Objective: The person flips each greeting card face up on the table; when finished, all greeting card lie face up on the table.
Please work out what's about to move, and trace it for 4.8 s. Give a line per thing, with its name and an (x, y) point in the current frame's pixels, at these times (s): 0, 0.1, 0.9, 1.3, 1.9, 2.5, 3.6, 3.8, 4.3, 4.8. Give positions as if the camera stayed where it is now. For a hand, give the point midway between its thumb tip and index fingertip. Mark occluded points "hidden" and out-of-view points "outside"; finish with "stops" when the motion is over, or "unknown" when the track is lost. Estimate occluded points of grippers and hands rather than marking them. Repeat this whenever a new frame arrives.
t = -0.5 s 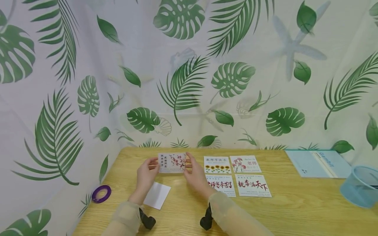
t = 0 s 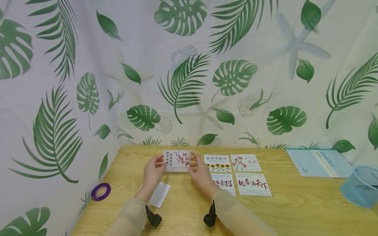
greeting card with plum blossoms: (178, 161) (179, 161) (185, 161) (188, 162) stops
left hand: (173, 156) (174, 157) (180, 157) (182, 157) (184, 158) (184, 159) (185, 160) (183, 160) (177, 164) (166, 168)
right hand: (196, 157) (198, 157) (203, 158) (206, 158) (207, 159) (208, 160) (207, 160) (206, 160) (203, 164) (197, 169)

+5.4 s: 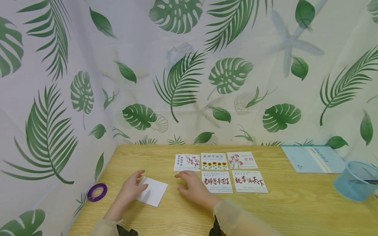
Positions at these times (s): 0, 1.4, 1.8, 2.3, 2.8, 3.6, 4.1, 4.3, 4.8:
left hand: (155, 173) (152, 179) stops
right hand: (184, 177) (168, 191) (167, 193) (167, 195) (167, 195) (168, 195) (170, 193) (170, 191) (171, 189)

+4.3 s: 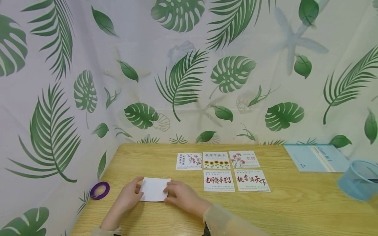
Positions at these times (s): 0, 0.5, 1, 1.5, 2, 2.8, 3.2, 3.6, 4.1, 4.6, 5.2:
greeting card with red calligraphy: (155, 189) (155, 188) (156, 188) (157, 186) (158, 186) (162, 182) (163, 182) (164, 179) (165, 178) (167, 178) (172, 179)
left hand: (152, 180) (153, 180) (151, 178) (152, 177) (154, 178) (158, 176) (159, 177) (159, 175) (159, 173) (162, 173) (166, 174)
right hand: (172, 190) (173, 187) (174, 186) (176, 182) (178, 179) (183, 174) (184, 172) (185, 169) (187, 169) (189, 169) (192, 170)

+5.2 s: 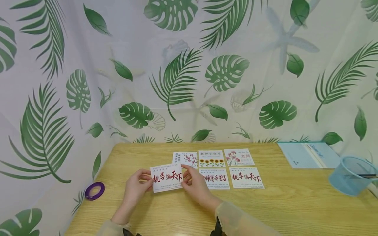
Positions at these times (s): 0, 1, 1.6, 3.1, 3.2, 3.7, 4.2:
greeting card with red calligraphy: (167, 178) (173, 179) (178, 179) (182, 180) stops
left hand: (162, 173) (168, 172) (172, 173) (177, 173) stops
right hand: (188, 169) (193, 168) (197, 170) (200, 173) stops

